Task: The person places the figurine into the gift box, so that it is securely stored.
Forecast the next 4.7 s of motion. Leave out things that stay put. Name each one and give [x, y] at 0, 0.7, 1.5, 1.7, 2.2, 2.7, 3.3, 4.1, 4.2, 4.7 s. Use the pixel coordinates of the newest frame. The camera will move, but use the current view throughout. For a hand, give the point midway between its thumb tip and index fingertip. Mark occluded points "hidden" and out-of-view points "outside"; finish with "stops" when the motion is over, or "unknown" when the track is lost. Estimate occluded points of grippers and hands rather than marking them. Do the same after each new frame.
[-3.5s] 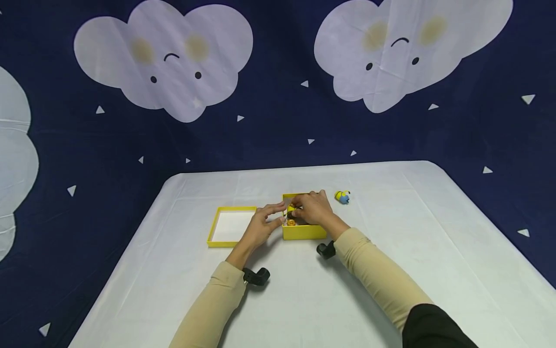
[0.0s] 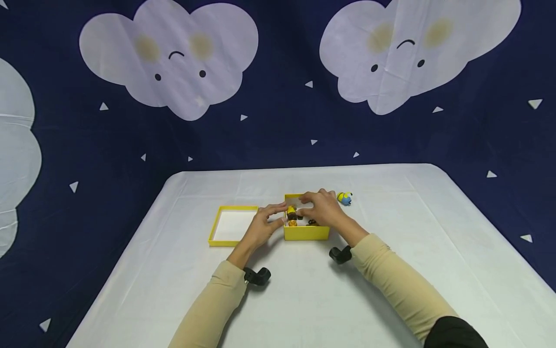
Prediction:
right hand: [299, 205] [312, 194] [336, 189] [343, 187] [350, 190] [352, 191] [356, 193] [349, 196] [347, 196] [338, 198]

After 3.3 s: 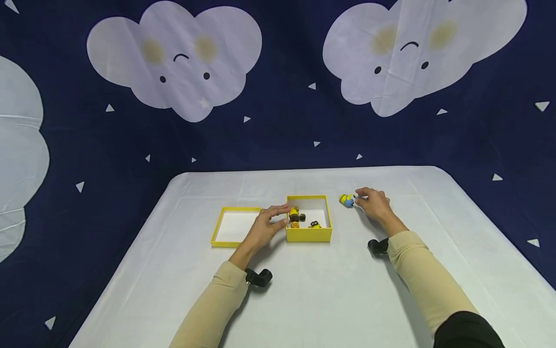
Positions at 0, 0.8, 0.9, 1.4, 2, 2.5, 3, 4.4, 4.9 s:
yellow and blue minion figurine: [347, 201] [343, 203] [343, 203] [338, 205] [336, 207] [335, 207] [338, 207] [341, 205] [333, 201]
right hand: [358, 195] [351, 198] [350, 198] [341, 199] [337, 202] [334, 204] [338, 207] [341, 205] [333, 200]

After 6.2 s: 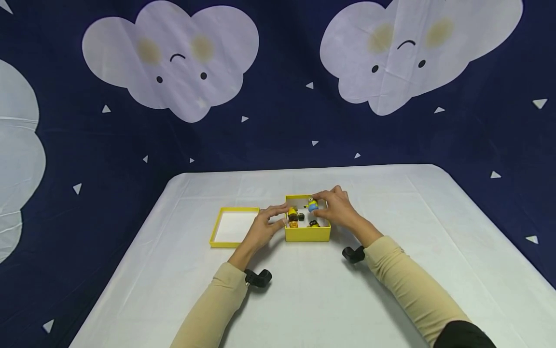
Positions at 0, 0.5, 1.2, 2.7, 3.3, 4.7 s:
yellow and blue minion figurine: [313, 205] [314, 208] [315, 211] [317, 215] stops
right hand: [313, 205] [312, 208] [313, 211] [315, 209] [319, 201] [291, 226]

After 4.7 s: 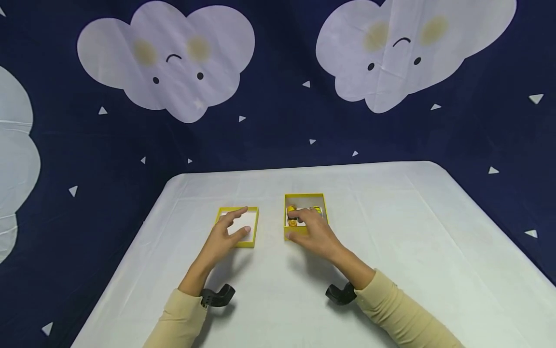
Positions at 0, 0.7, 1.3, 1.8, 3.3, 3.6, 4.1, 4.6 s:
yellow gift box lid: [235, 226] [235, 226] [235, 226] [235, 226] [234, 227] [234, 227] [230, 221] [231, 212]
left hand: [249, 218] [224, 219] [214, 223] [212, 228] [216, 234] [216, 234] [211, 228] [212, 221]
right hand: [289, 225] [262, 234] [255, 232] [253, 232] [252, 233] [252, 232] [250, 227] [253, 219]

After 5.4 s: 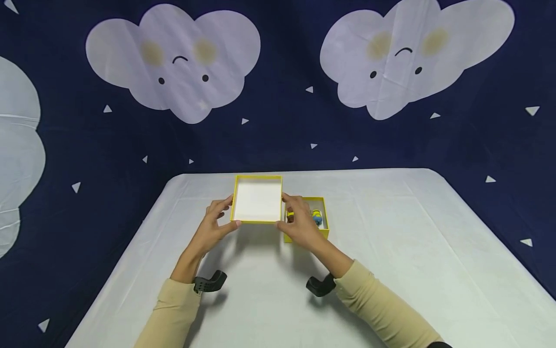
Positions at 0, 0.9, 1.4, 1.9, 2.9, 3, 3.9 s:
yellow gift box lid: [257, 200] [286, 190] [297, 191] [305, 198] [306, 207] [307, 208] [306, 212]
left hand: [238, 209] [266, 202] [274, 199] [281, 201] [285, 212] [286, 212] [285, 219]
right hand: [280, 208] [307, 198] [318, 198] [326, 199] [327, 213] [328, 213] [326, 219]

